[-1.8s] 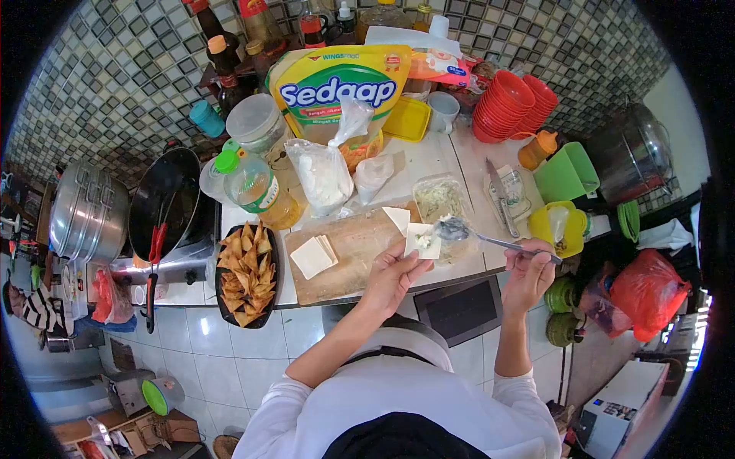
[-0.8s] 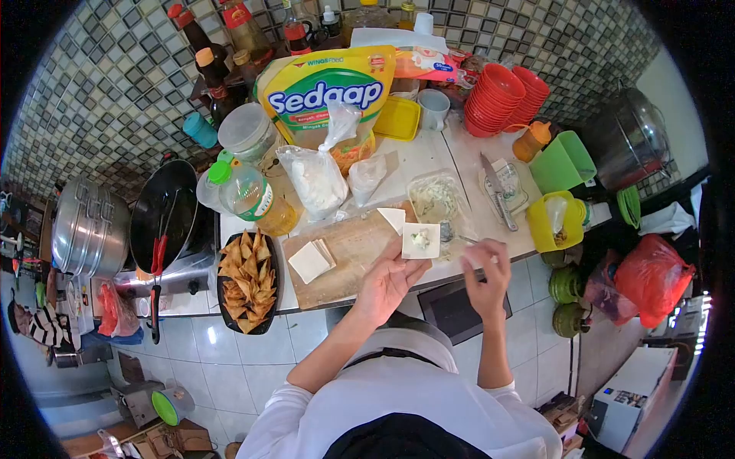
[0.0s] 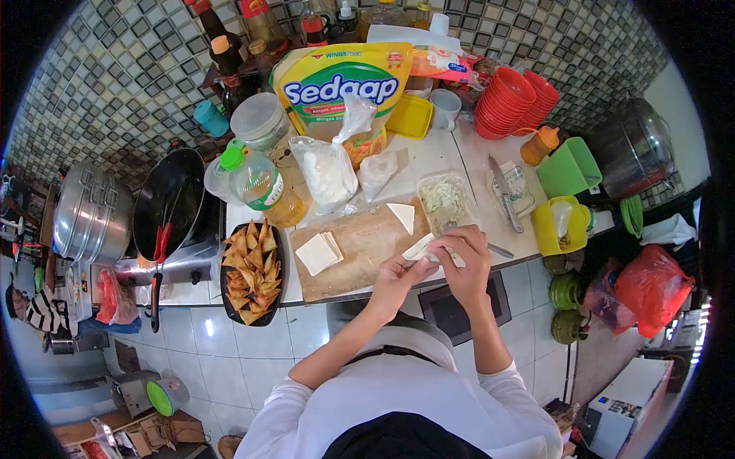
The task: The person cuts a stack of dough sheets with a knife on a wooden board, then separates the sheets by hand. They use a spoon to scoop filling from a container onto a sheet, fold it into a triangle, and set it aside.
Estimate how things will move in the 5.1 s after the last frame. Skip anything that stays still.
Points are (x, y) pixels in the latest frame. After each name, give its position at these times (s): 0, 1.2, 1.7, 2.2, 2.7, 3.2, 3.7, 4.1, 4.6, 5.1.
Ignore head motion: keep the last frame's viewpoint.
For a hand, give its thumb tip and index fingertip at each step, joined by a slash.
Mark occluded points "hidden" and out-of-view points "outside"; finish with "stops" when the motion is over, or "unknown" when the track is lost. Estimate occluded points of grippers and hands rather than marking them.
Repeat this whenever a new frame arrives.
metal spoon: (488, 246) (488, 246) (488, 246) (488, 246) (488, 246) (488, 246) (488, 246) (481, 225) (465, 234) (472, 232)
white dough sheet with filling: (420, 248) (410, 260) (412, 252) (407, 253) (403, 260) (395, 221) stops
left hand: (423, 261)/(430, 246) (394, 246)/(403, 255) (422, 268)/(424, 261) (414, 261)/(416, 260) (387, 250)/(390, 249) (330, 250)/(316, 232) (316, 257)/(310, 244) (434, 305)/(438, 297) (454, 304)/(444, 302) (451, 306)/(441, 303)
right hand: (437, 249)/(438, 244) (419, 257)/(432, 228) (426, 252)/(437, 231) (424, 258)/(436, 232) (414, 256)/(424, 225) (403, 220)/(405, 197) (503, 238)/(516, 222) (491, 231)/(488, 225) (469, 249)/(466, 242) (471, 247)/(466, 239)

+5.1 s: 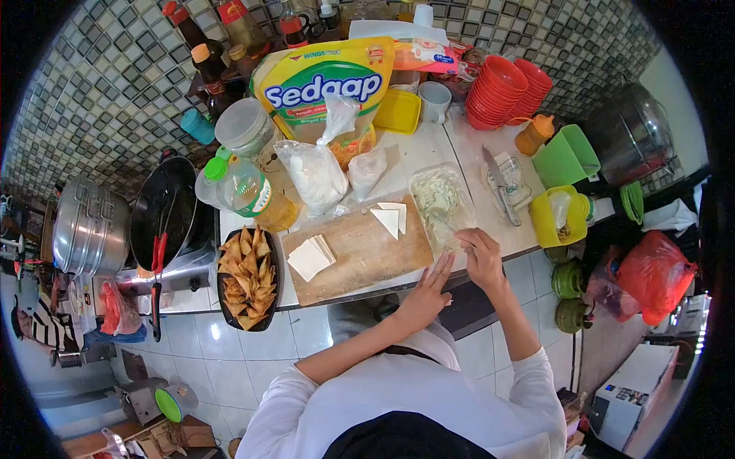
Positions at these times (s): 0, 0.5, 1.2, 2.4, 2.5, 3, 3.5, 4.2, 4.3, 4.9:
metal spoon: (457, 235) (468, 226) (463, 234) (479, 234) (478, 240) (478, 247) (488, 240) (486, 239) (490, 235) (463, 238)
white dough sheet: hidden hidden hidden (431, 233) (431, 232) (427, 231) (431, 234) (428, 236) (427, 237) (416, 236)
left hand: (448, 304)/(438, 301) (448, 304)/(438, 301) (446, 304)/(437, 300) (425, 249)/(430, 229) (424, 248)/(430, 229) (422, 245)/(429, 232) (423, 249)/(429, 231) (420, 252)/(425, 232) (418, 252)/(424, 232) (398, 253)/(410, 223)
right hand: (465, 244)/(460, 236) (479, 234)/(474, 229) (485, 230)/(474, 232) (527, 233)/(511, 231) (518, 244)/(505, 241) (512, 264)/(502, 258) (534, 255)/(516, 244) (544, 247)/(527, 239) (543, 245)/(527, 237) (498, 237)/(512, 225)

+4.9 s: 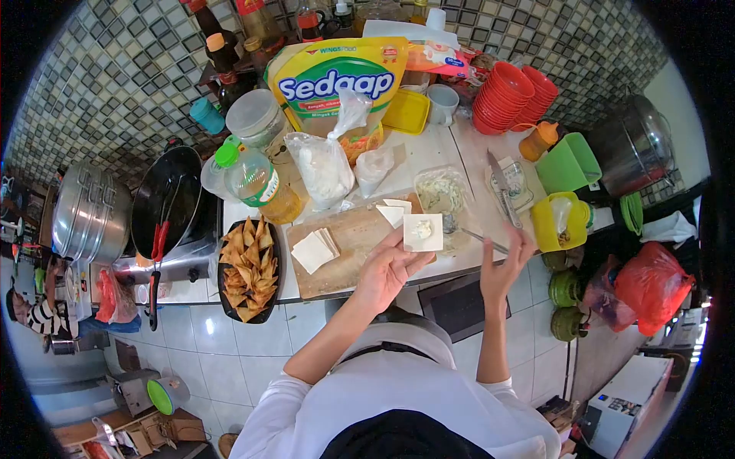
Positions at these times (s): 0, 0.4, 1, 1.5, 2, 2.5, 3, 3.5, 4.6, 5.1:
metal spoon: (472, 235) (472, 235) (472, 235) (472, 235) (472, 235) (472, 235) (472, 235) (472, 235) (460, 232) (472, 215)
white dough sheet: (423, 232) (434, 247) (416, 249) (419, 250) (410, 249) (404, 251) (378, 245) (380, 226) stops
left hand: (403, 247)/(416, 219) (418, 254)/(432, 239) (427, 258)/(428, 246) (412, 247)/(415, 249) (404, 250)/(412, 255) (410, 271)/(413, 265) (329, 241)/(333, 236) (311, 260)/(291, 251) (451, 290)/(446, 286) (445, 293)/(438, 289)
right hand: (501, 237)/(515, 226) (449, 261)/(449, 253) (430, 250)/(433, 243) (424, 251)/(426, 249) (420, 254)/(421, 253) (416, 256)/(418, 257) (388, 249)/(394, 247) (491, 233)/(511, 217) (466, 235)/(463, 230) (476, 221)/(470, 219)

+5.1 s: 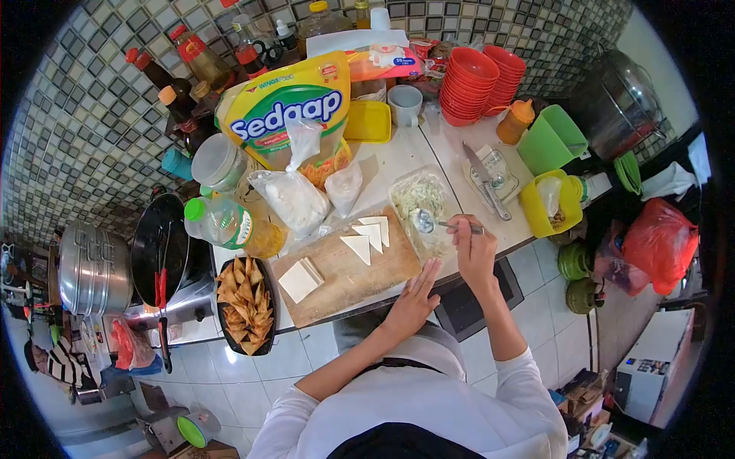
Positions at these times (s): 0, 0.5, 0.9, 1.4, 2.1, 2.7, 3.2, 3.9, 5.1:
metal spoon: (444, 224) (430, 227) (428, 224) (433, 228) (421, 231) (422, 231) (441, 236) (450, 234) (446, 249)
right hand: (453, 226)/(447, 225) (440, 224)/(436, 223) (434, 230)/(433, 225) (438, 238)/(436, 232) (435, 225)/(434, 222) (428, 238)/(426, 231) (445, 240)/(442, 234) (462, 228)/(457, 226) (457, 243)/(453, 243)

